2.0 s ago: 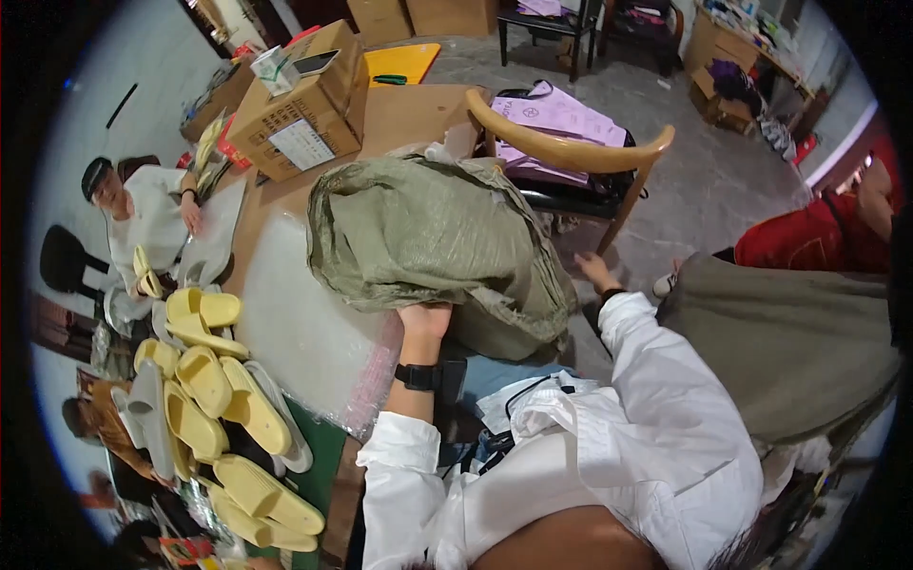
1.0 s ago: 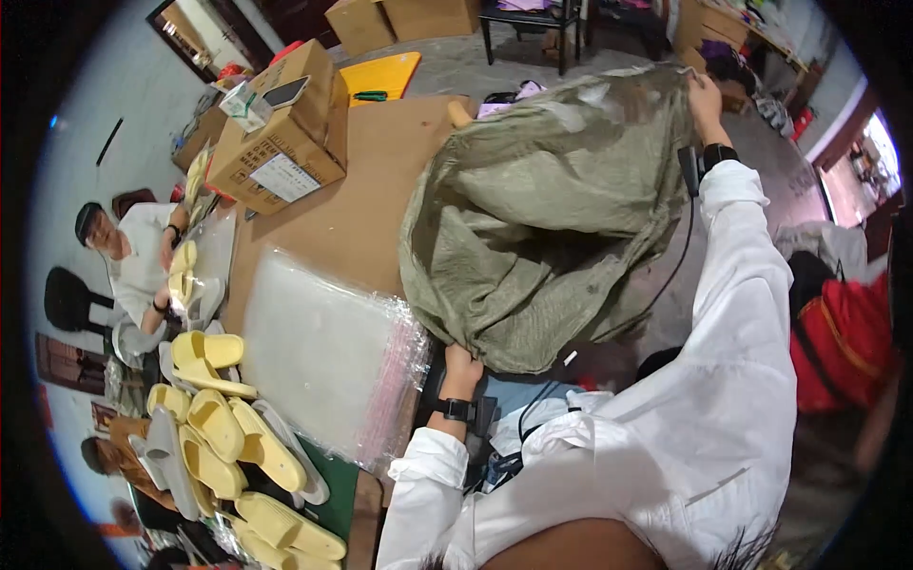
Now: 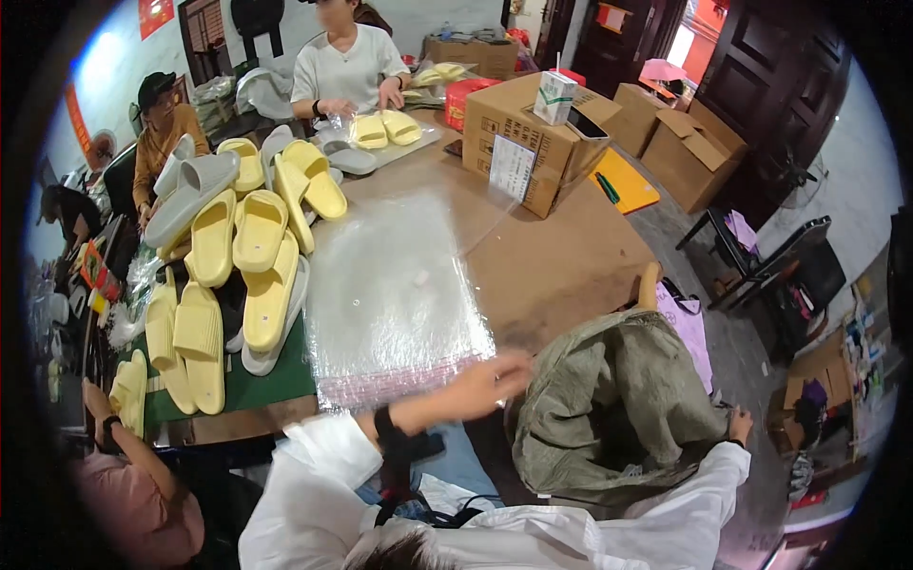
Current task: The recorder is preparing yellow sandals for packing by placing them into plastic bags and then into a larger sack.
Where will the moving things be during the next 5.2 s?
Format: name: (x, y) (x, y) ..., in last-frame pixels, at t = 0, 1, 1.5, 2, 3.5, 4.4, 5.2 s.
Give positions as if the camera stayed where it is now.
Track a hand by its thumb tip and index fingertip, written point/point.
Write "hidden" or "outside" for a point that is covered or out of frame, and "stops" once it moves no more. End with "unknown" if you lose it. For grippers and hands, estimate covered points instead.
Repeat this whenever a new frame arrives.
green woven sack: (616, 406) (608, 415) (616, 393) (703, 286) hidden (623, 396) (626, 422)
clear plastic bag: (392, 299) (392, 299) (417, 298) (397, 307) stops
left hand: (524, 382)/(530, 368) (381, 319)/(391, 307) (381, 370)/(390, 350) (390, 383)/(401, 353) (405, 374)/(410, 346) (348, 380)/(364, 356) (526, 461)/(553, 455)
right hand: (738, 407)/(747, 412) (660, 355)/(668, 345) (670, 276)/(670, 277) (646, 260)/(654, 261) (610, 299)/(621, 282) (535, 439)/(560, 418) (606, 506)/(613, 489)

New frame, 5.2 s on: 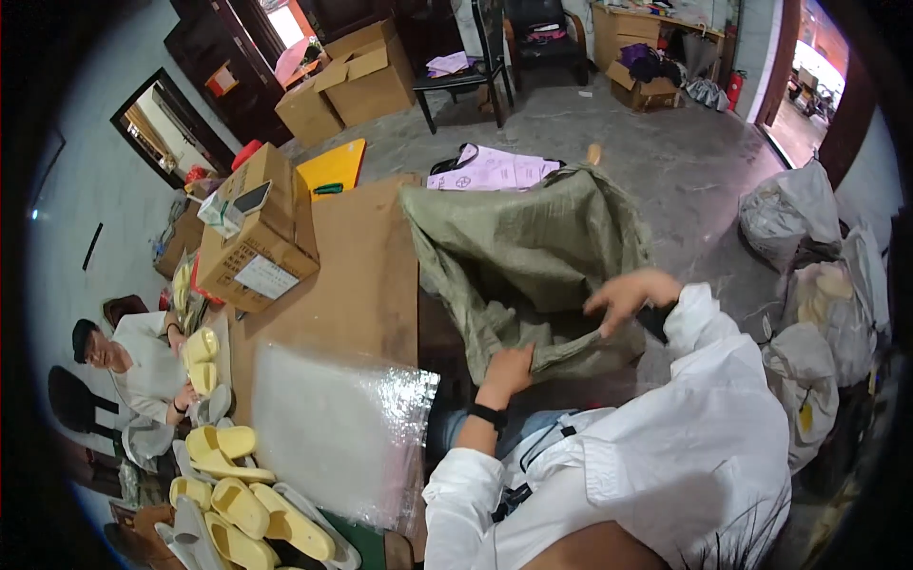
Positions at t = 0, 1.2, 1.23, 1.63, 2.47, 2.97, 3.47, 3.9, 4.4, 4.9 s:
green woven sack: (528, 271) (509, 260) (506, 263) (510, 269) (494, 273) (502, 275) (518, 281) (501, 284) (457, 383) (457, 383)
left hand: (526, 375)/(532, 347) (537, 376)/(530, 359) (535, 378)/(528, 358) (503, 370)/(493, 370) (527, 393)/(529, 378) (516, 395)/(521, 376) (523, 406)/(512, 386) outside unknown
right hand: (600, 321)/(590, 305) (591, 151)/(585, 156) (592, 152)/(580, 161) (589, 254)/(594, 232) (469, 354)/(471, 337) (558, 364)/(562, 354) (568, 365)/(585, 354) (502, 366)/(504, 357) (427, 497)/(412, 491) (399, 542)/(387, 535)

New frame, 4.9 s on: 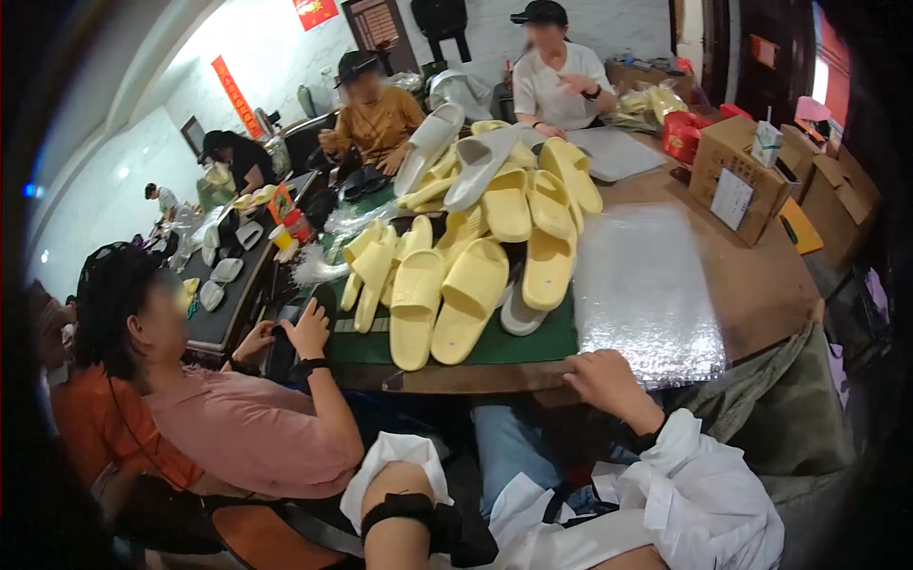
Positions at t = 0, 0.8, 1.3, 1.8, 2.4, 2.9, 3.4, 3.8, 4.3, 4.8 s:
right hand: (571, 378)/(576, 365) (609, 352)/(621, 324) unknown

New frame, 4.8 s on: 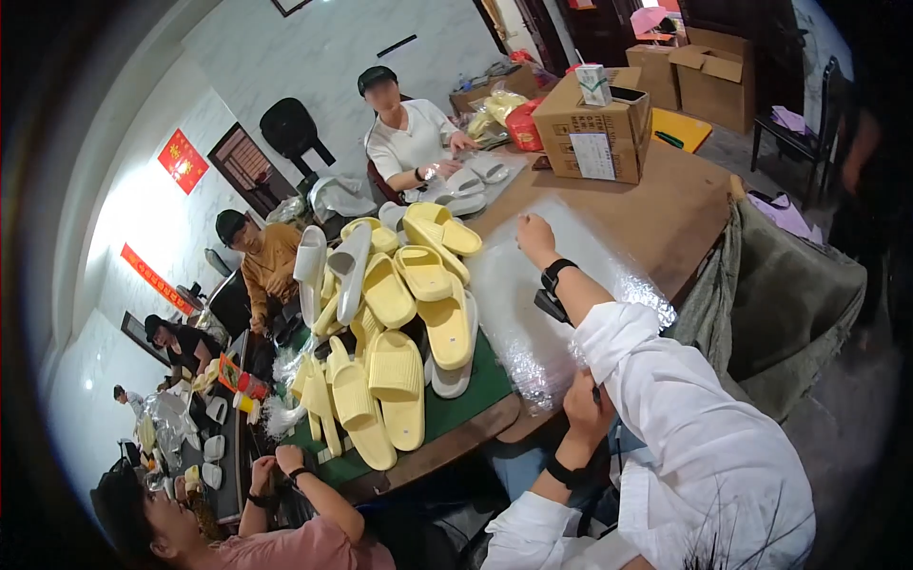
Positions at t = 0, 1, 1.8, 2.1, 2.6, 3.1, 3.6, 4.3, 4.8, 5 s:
pair of yellow sandals: (379, 395) (379, 395) (379, 395) (379, 395) (380, 386) (407, 395) (556, 270) (570, 290) (573, 279) (575, 277)
left hand: (605, 384)/(603, 370) (541, 354)/(542, 338) (403, 391)/(373, 389) (404, 396)/(371, 381) (372, 394)/(364, 390) (399, 409)/(388, 404) (546, 275)/(531, 270) (576, 354)/(570, 345) (577, 365)/(574, 355) (588, 365)/(586, 344)
right hand: (521, 214)/(521, 226) (479, 442)/(421, 423) (507, 418)/(482, 399) (549, 296)/(546, 267) (560, 300)/(581, 250) (596, 285)/(612, 256) (575, 372)/(571, 365) (585, 314)/(578, 297) (558, 295)/(566, 272) (563, 282)/(570, 259)

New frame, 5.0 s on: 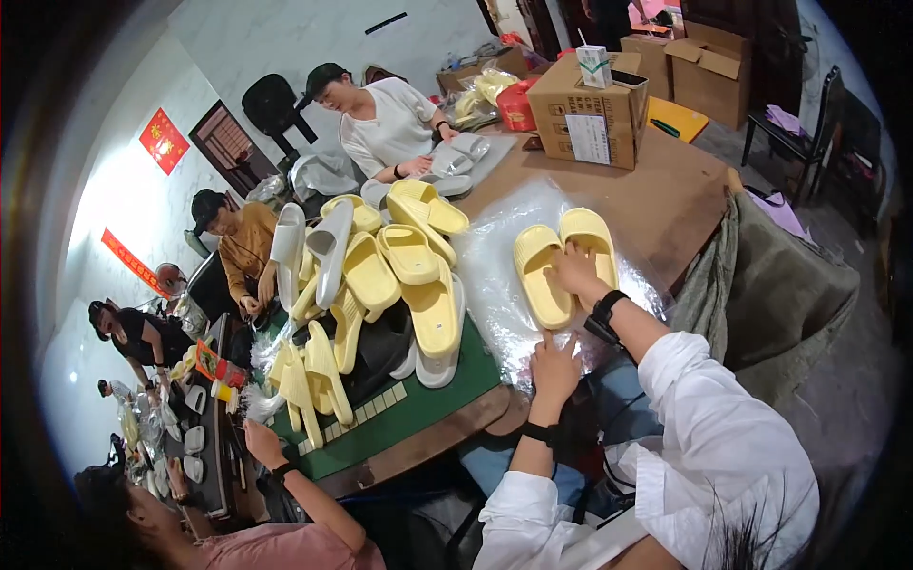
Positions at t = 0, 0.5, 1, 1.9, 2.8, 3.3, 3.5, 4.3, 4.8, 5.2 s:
pair of yellow sandals: (566, 264) (616, 350) (605, 398) (604, 389) (586, 308) (592, 300) (582, 312) (570, 304) (555, 280) (556, 266)
clear plastic bag: (542, 278) (544, 270) (552, 272) (553, 275) (540, 254) (541, 258) (540, 263) (520, 282) (512, 297) (517, 294)
left hand: (578, 356)/(576, 333) (571, 350)/(559, 324) (540, 331)/(537, 325) (549, 337)/(534, 311) (528, 327)/(510, 304) (538, 327)/(519, 308) (524, 330)/(502, 315) (540, 336)/(540, 327) (543, 338)/(539, 319) (548, 334)/(552, 327)
right hand: (553, 269)/(560, 245) (637, 351)/(618, 331) (637, 410)/(615, 395) (629, 390)/(619, 379) (585, 321)/(592, 311) (586, 307)/(594, 301) (582, 317)/(589, 312) (575, 314)/(580, 307) (550, 284)/(553, 268) (548, 278)/(551, 258)

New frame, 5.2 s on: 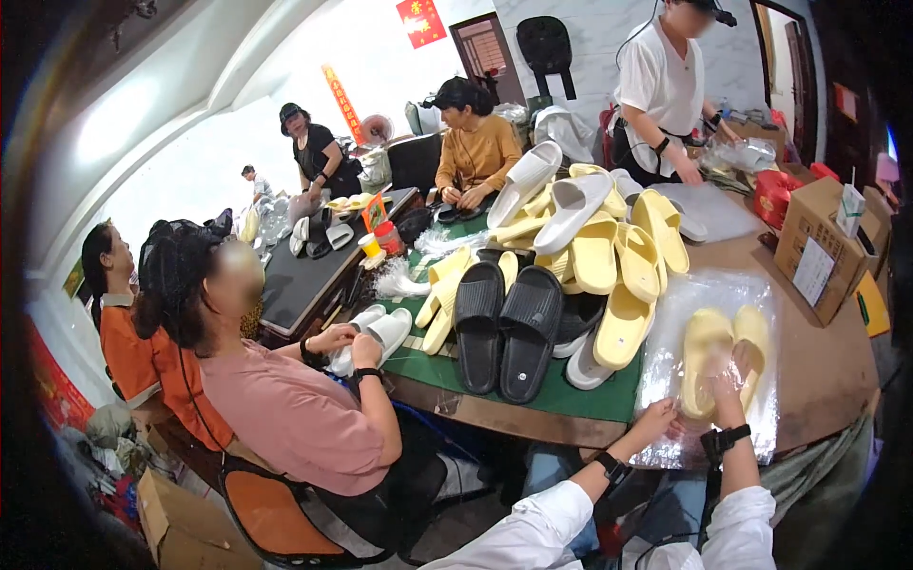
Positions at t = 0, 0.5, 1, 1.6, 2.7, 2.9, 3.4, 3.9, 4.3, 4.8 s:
left hand: (678, 410)/(684, 406) (681, 414)/(682, 405) (677, 412)/(674, 413) (673, 404)/(674, 413) (677, 411)/(675, 420) (676, 408)/(673, 420) (682, 399)/(677, 423) (676, 412)/(674, 426) stops
right hand: (712, 364)/(726, 350) (698, 418)/(724, 391) (698, 408)/(725, 380) (713, 421)/(736, 395) (715, 416)/(721, 416) (719, 417)/(726, 411) (709, 411)/(712, 407) (691, 406)/(689, 408) (687, 404)/(684, 407) (681, 404)/(682, 400)

